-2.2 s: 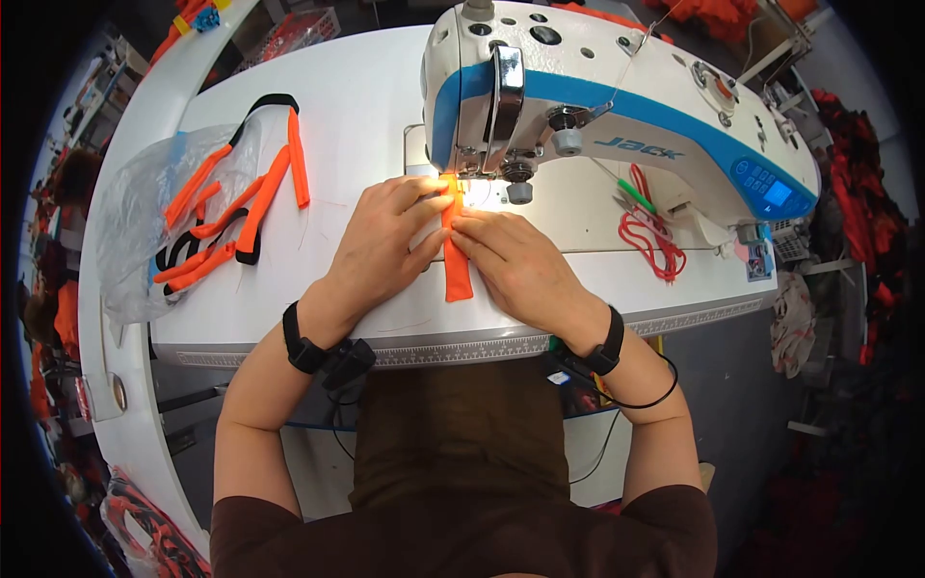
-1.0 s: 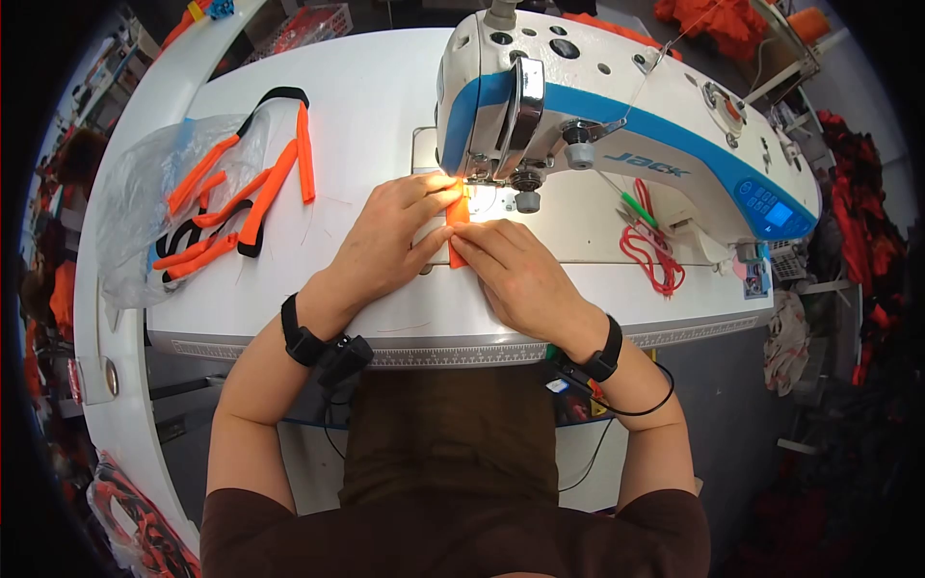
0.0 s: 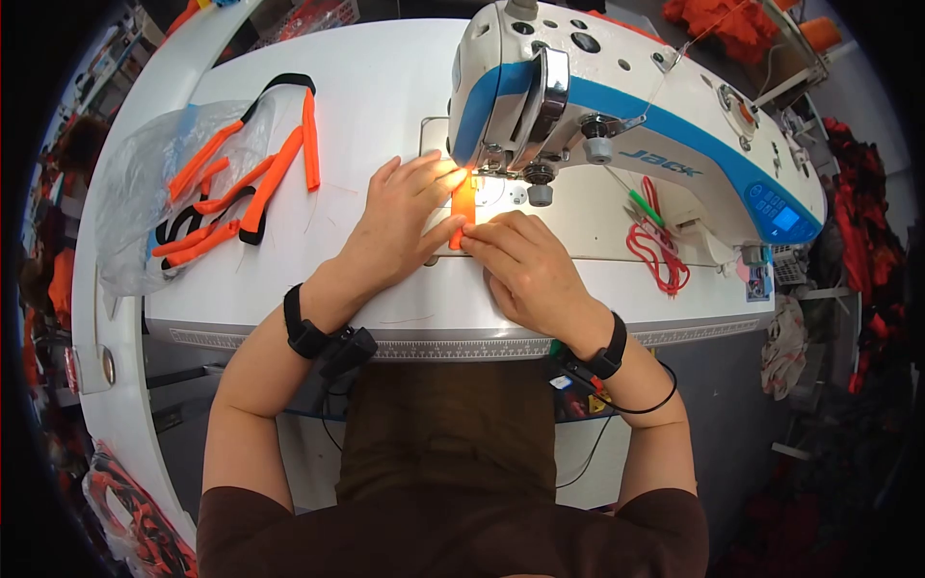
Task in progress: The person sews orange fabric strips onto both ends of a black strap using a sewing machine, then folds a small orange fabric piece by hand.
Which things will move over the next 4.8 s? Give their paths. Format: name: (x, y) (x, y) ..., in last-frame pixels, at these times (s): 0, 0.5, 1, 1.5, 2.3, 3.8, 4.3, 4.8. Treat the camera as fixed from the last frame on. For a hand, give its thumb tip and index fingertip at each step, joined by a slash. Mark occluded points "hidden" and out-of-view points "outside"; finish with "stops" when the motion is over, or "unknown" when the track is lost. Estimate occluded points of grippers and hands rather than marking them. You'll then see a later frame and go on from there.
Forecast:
black strap with orange ends: (462, 205) (461, 190) (464, 194) (464, 188) (466, 187) (466, 175) (467, 176) (458, 173)
left hand: (454, 220)/(457, 175) (421, 235)/(458, 225) (426, 241)/(458, 227) (430, 232)/(462, 215) (428, 216)/(457, 200) (454, 210)/(463, 184) (456, 207)/(466, 181) (455, 191)/(450, 175)
right hand: (495, 265)/(470, 241) (493, 256)/(469, 230) (499, 254)/(473, 230) (503, 253)/(477, 227) (518, 238)/(499, 216) (518, 240)/(502, 217) (518, 237)/(504, 222) (502, 333)/(461, 311)

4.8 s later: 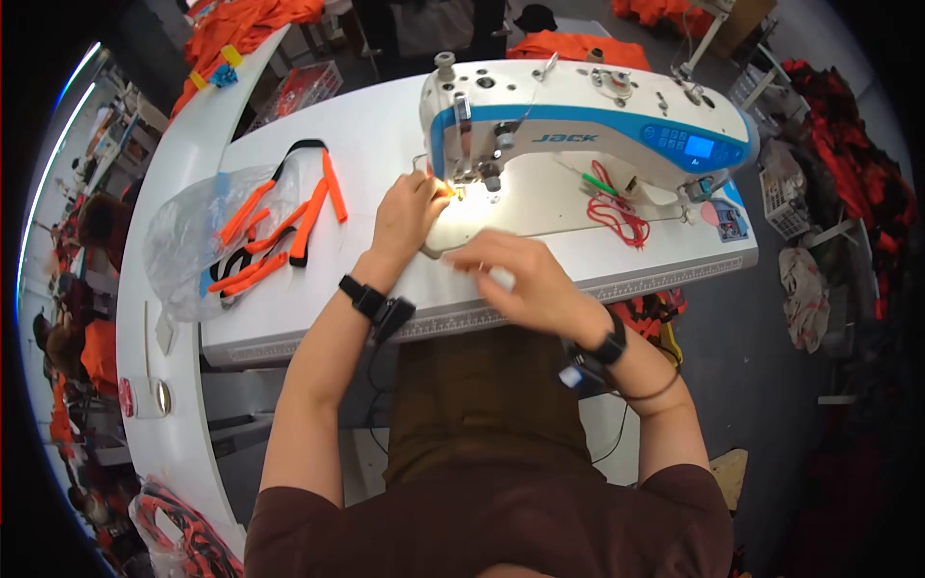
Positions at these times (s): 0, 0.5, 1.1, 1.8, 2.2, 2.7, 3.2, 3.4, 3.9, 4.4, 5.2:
black strap with orange ends: (444, 189) (416, 201) (428, 288) (413, 421) (443, 369) (509, 327) (493, 277) (483, 302) (487, 301) (466, 272) (466, 220)
left hand: (444, 202)/(439, 192) (368, 262)/(377, 265) (449, 415)/(447, 414) (372, 380)/(390, 380) (442, 392)/(461, 382) (403, 376)/(408, 382) (395, 293)/(407, 288) (400, 307)/(415, 293) (405, 293)/(420, 271) (414, 288)/(432, 269) (447, 247)/(451, 229)
right hand: (483, 274)/(450, 259) outside (454, 305)/(476, 270) (471, 410)/(436, 404) (464, 329)/(447, 326) (620, 268)/(602, 259) (611, 248)/(593, 243) (596, 278)/(580, 279) (461, 307)/(460, 296) (487, 294)/(478, 269) (483, 241)/(468, 222)

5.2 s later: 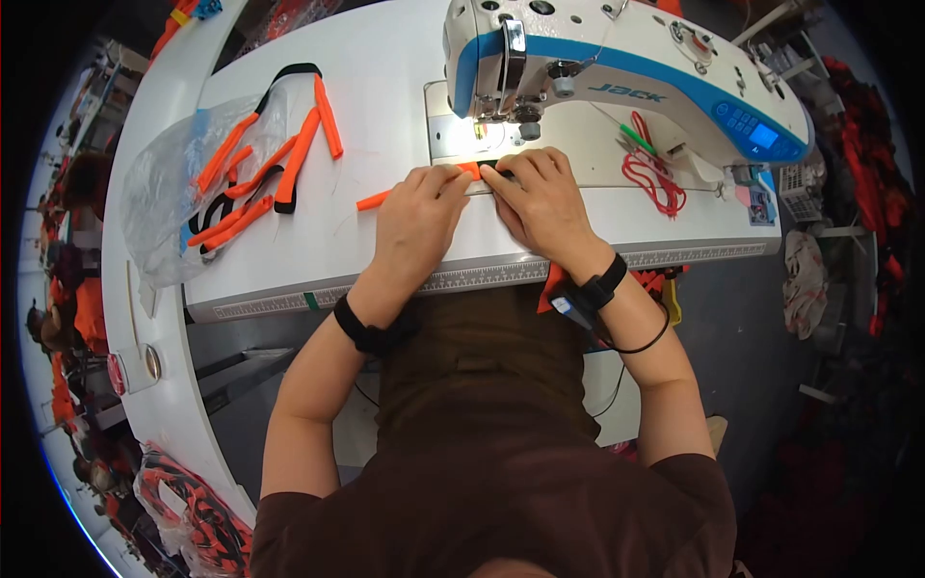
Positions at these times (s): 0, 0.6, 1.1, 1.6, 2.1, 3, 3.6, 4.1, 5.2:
black strap with orange ends: (487, 166) (498, 145) (498, 143) (498, 143) (494, 141) (490, 134) (486, 130) (481, 169) (481, 173)
left hand: (462, 195)/(469, 175) (465, 178)/(472, 144) (466, 178)/(472, 143) (465, 178)/(474, 141) (467, 177)/(473, 140) (475, 174)/(471, 131) (476, 174)/(471, 136) (473, 169)/(467, 155) (471, 167)/(471, 135)
right hand: (505, 192)/(490, 169) (497, 175)/(493, 146) (496, 175)/(493, 144) (496, 172)/(495, 142) (495, 172)/(493, 140) (490, 172)/(495, 133) (511, 174)/(505, 146) (494, 180)/(485, 152) (495, 179)/(485, 150)

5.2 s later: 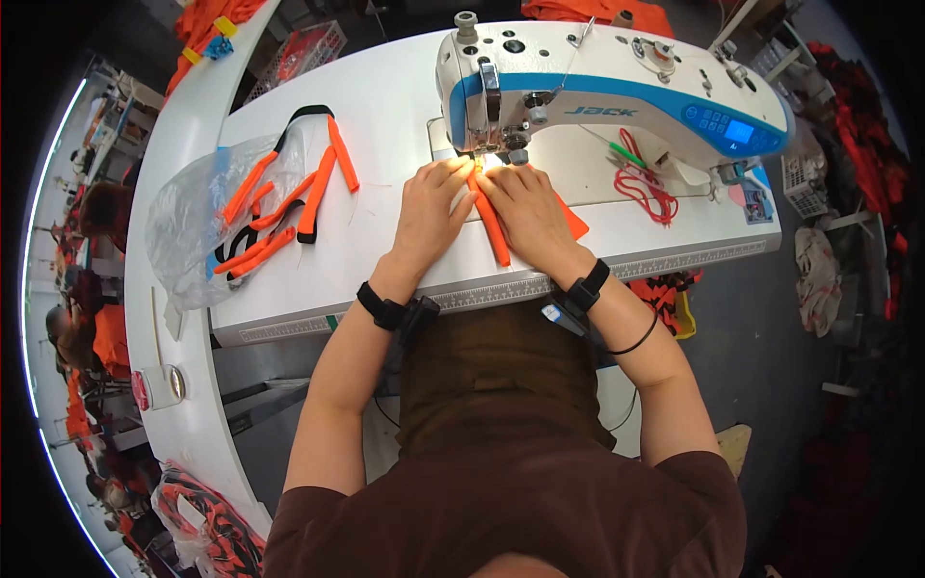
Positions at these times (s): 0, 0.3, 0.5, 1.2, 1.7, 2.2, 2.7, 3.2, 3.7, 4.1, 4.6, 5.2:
black strap with orange ends: (483, 199) (483, 199) (484, 202) (481, 171) (478, 173) stops
left hand: (473, 194)/(471, 165) (472, 194)/(471, 164) (472, 193)/(471, 165) (466, 223)/(463, 215) (471, 185)/(455, 170) (467, 189)/(451, 169) (466, 190)/(453, 171) (464, 191)/(453, 170) (480, 186)/(456, 166) (466, 189)/(452, 168) (469, 189)/(454, 168) (467, 201)/(451, 163)
right hand: (495, 203)/(484, 178) (495, 204)/(485, 179) (498, 206)/(483, 179) (496, 253)/(504, 251) (500, 232)/(505, 224) (477, 204)/(484, 207) (485, 203)/(486, 200) (479, 198)/(485, 203) (481, 202)/(491, 196) (496, 188)/(493, 183) (491, 187)/(485, 180) (486, 192)/(486, 183)

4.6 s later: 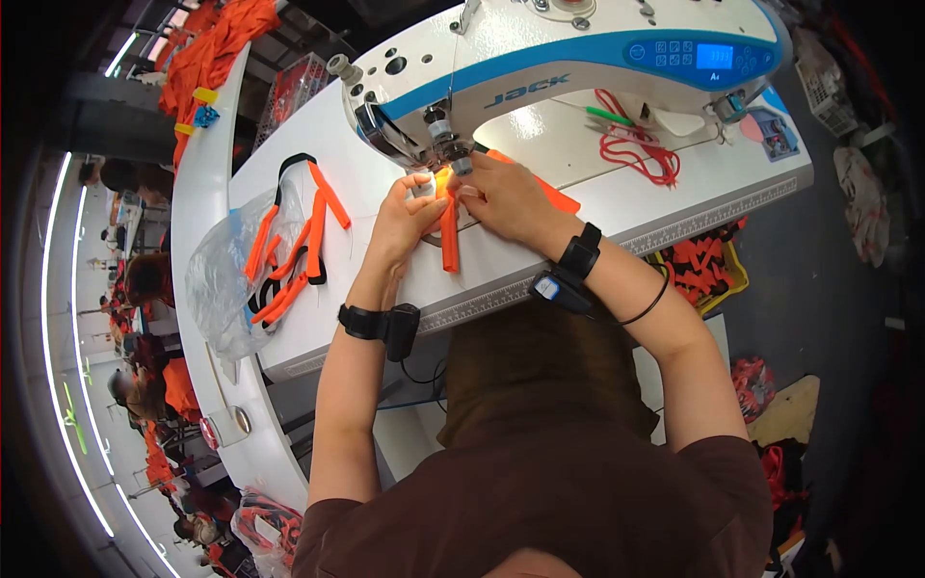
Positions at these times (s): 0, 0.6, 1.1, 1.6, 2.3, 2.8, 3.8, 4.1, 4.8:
left hand: (446, 200)/(430, 181) (444, 213)/(423, 178) (450, 231)/(425, 181) (437, 177)/(427, 173) (450, 177)/(451, 180) (449, 195)/(421, 180) (448, 207)/(447, 192) (449, 207)/(447, 191) (445, 194)/(429, 181)
right hand: (461, 194)/(456, 189) (458, 201)/(456, 192) (465, 215)/(465, 208) (470, 216)/(469, 213) (468, 220)/(461, 214) (466, 226)/(465, 222) (470, 228)/(462, 223) (468, 227)/(460, 222) (468, 221)/(455, 213)

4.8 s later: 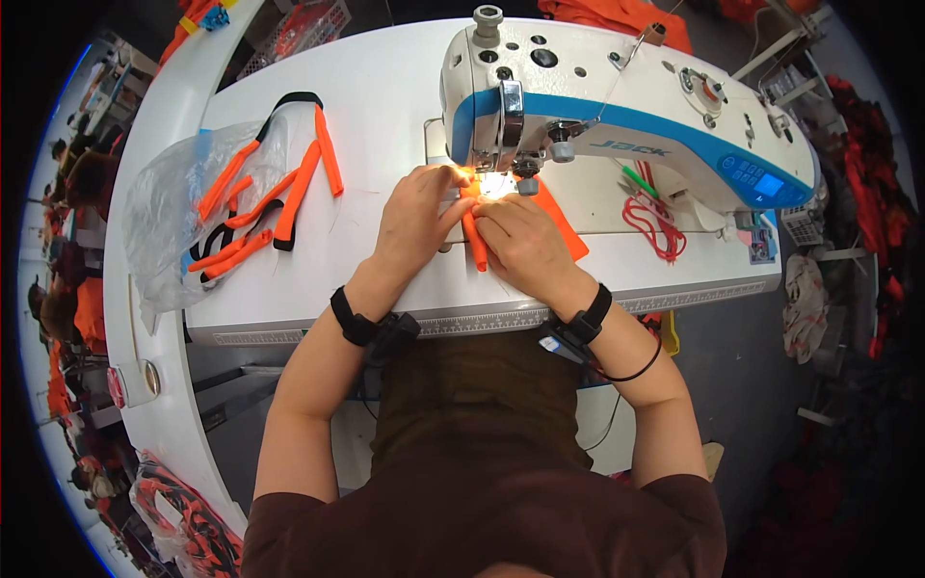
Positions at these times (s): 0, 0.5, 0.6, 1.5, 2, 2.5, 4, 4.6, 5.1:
left hand: (468, 199)/(459, 181) (466, 189)/(453, 165) (466, 185)/(451, 158) (466, 189)/(447, 181) (474, 199)/(447, 178) (463, 203)/(446, 179) (469, 227)/(464, 212) (456, 221)/(461, 219) (455, 224)/(456, 217)
right hand: (485, 237)/(479, 225) (489, 232)/(477, 211) (490, 232)/(476, 210) (486, 223)/(479, 211) (500, 221)/(487, 204) (476, 223)/(486, 217) (485, 213)/(492, 206) (471, 237)/(481, 229) (467, 240)/(476, 237)

